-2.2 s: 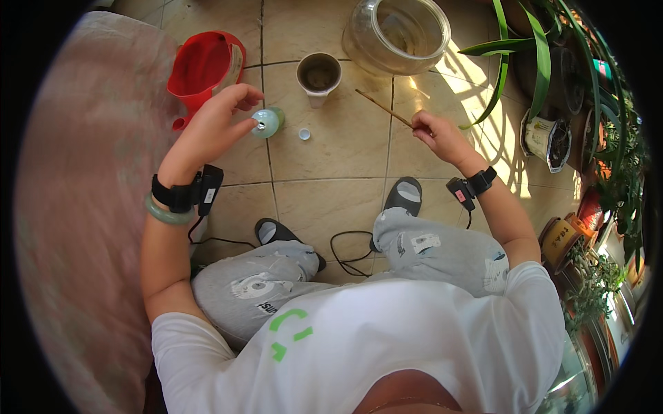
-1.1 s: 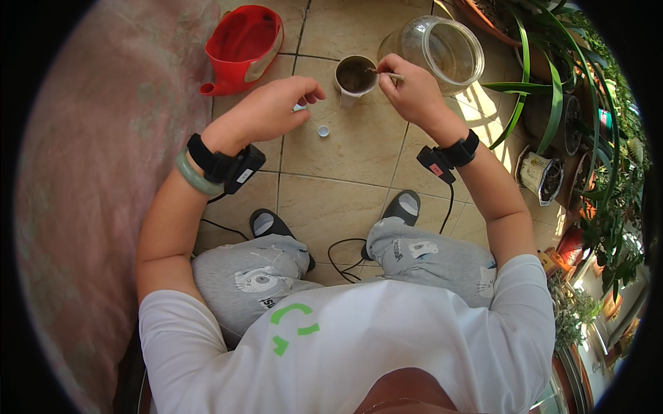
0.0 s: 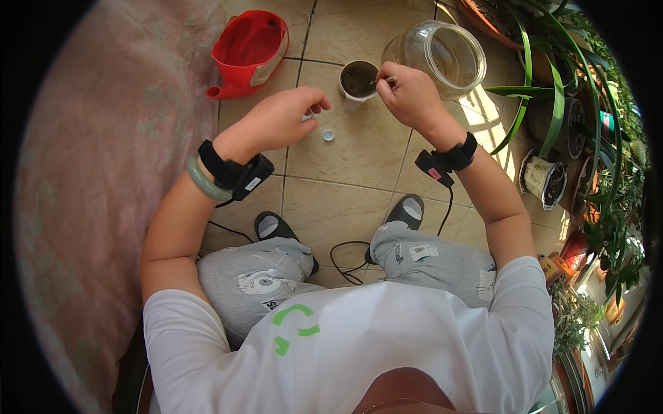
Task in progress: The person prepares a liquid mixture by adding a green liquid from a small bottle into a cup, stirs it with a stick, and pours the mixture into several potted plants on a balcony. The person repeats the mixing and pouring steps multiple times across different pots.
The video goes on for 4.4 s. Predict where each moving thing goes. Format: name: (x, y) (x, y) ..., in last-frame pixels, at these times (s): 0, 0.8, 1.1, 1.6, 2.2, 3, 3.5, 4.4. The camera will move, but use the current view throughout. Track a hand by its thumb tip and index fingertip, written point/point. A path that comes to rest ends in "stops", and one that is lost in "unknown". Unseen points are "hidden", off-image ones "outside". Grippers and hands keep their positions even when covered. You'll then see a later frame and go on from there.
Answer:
pale plastic cup with handle: (358, 83) (355, 83) (354, 84) (356, 84) (350, 85) (347, 61) (474, 185) (581, 341)
thin wooden stick: (381, 81) (379, 76) (378, 76) (428, 115) (416, 139) (367, 137) hidden hidden
left hand: (315, 121)/(324, 105) (353, 107)/(353, 108) (352, 107)/(356, 112) (352, 110)/(358, 116) (343, 111)/(348, 115) (297, 95)/(302, 99) (392, 193)/(391, 205) (566, 343)/(560, 346)
right hand: (380, 79)/(380, 76) (377, 76)/(374, 73) (373, 83)/(369, 80) (437, 135)/(432, 132) (423, 177)/(415, 168) (421, 171)/(421, 161) (444, 253)/(449, 247) (519, 360)/(523, 353)

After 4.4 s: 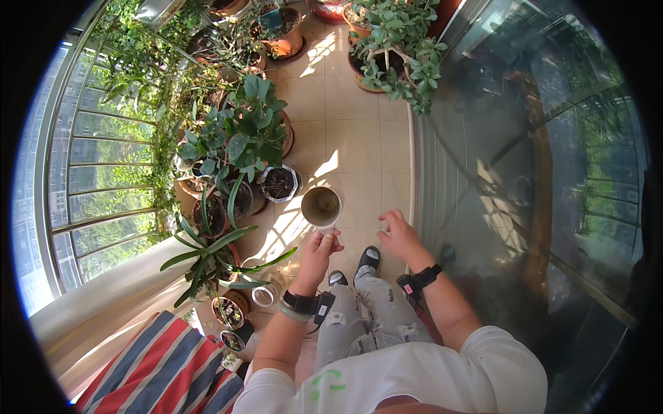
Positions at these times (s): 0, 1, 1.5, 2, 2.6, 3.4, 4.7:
pale plastic cup with handle: (321, 206) (315, 26) (326, 27) (344, 30) hidden hidden hidden
left hand: (328, 234)/(336, 233) (320, 40)/(325, 41) (324, 38)/(329, 40) (336, 37)/(338, 40) (343, 32)/(335, 34) (343, 27)/(342, 28) (340, 20)/(341, 20)
right hand: (379, 234)/(379, 220) (444, 189)/(445, 184) (451, 201)/(453, 201) (437, 214)/(441, 215) (431, 207)/(435, 209) (426, 196)/(428, 201) (417, 210)/(418, 211)

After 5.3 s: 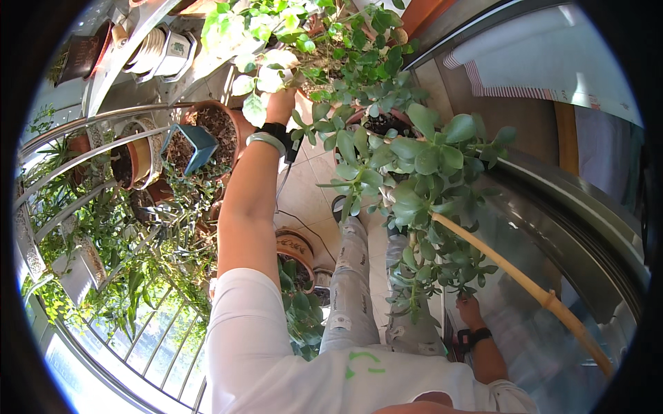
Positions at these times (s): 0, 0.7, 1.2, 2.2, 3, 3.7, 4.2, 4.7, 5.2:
pale plastic cup with handle: hidden (323, 310) (346, 384) (375, 355) (355, 322) stops
large clear jar: hidden hidden (338, 350) (338, 350) (336, 342) (345, 343) (355, 342) stops
left hand: (294, 92)/(292, 94) (341, 316)/(346, 312) (362, 380)/(366, 375) (386, 350)/(389, 346) (364, 315)/(367, 313) stops
right hand: (456, 299)/(457, 296) (449, 294)/(442, 280) (403, 337)/(392, 327) (363, 355)/(360, 352) (336, 330)/(334, 332) (342, 334)/(341, 336) (357, 333)/(350, 335) stops

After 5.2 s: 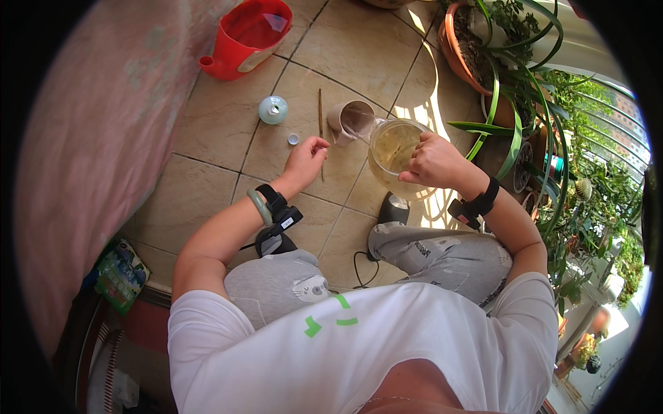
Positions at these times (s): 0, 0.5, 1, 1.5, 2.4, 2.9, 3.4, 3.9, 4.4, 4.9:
large clear jar: (403, 157) (404, 157) (404, 156) (402, 153) (421, 125) (419, 101) stops
small green bottle: (273, 111) (273, 111) (273, 111) (273, 111) (273, 111) (271, 111) (256, 116) (259, 124) (325, 120) (364, 124)
small translucent bottle cap: (293, 140) (293, 140) (293, 140) (293, 140) (293, 140) (293, 140) (293, 140) (335, 138) (380, 139) (363, 121)
left hand: (323, 149)/(326, 147) (323, 150)/(325, 147) (319, 149)/(322, 146) (317, 149)/(321, 147) (284, 140)/(267, 130) (278, 125)/(259, 97) (265, 128)/(244, 104) (267, 137)/(245, 110) (302, 143)/(298, 105) (318, 142)/(321, 110)
right hand: (402, 181)/(425, 173) (401, 180)/(425, 171) (401, 178)/(424, 169) (401, 176)/(426, 169) (443, 161)/(452, 147) (433, 139)/(441, 129) (332, 179)/(319, 161) (300, 152)/(297, 148) (374, 148)/(366, 133) (356, 128)/(355, 115)

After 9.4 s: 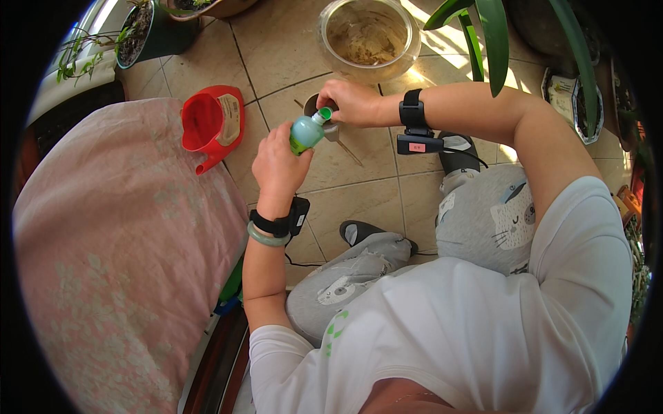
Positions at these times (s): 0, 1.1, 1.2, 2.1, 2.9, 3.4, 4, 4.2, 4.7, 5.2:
small translucent bottle cap: (325, 114) (339, 96) (337, 98) (336, 95) (337, 99) (338, 103) (344, 114) stops
right hand: (333, 117)/(324, 107) (347, 91)/(342, 92) (344, 93)/(340, 93) (345, 92)/(339, 92) (346, 95)/(342, 95) (345, 103)/(334, 96) (353, 119)/(342, 107) (352, 115)/(344, 104) (356, 119)/(348, 109) (355, 117)/(346, 110)

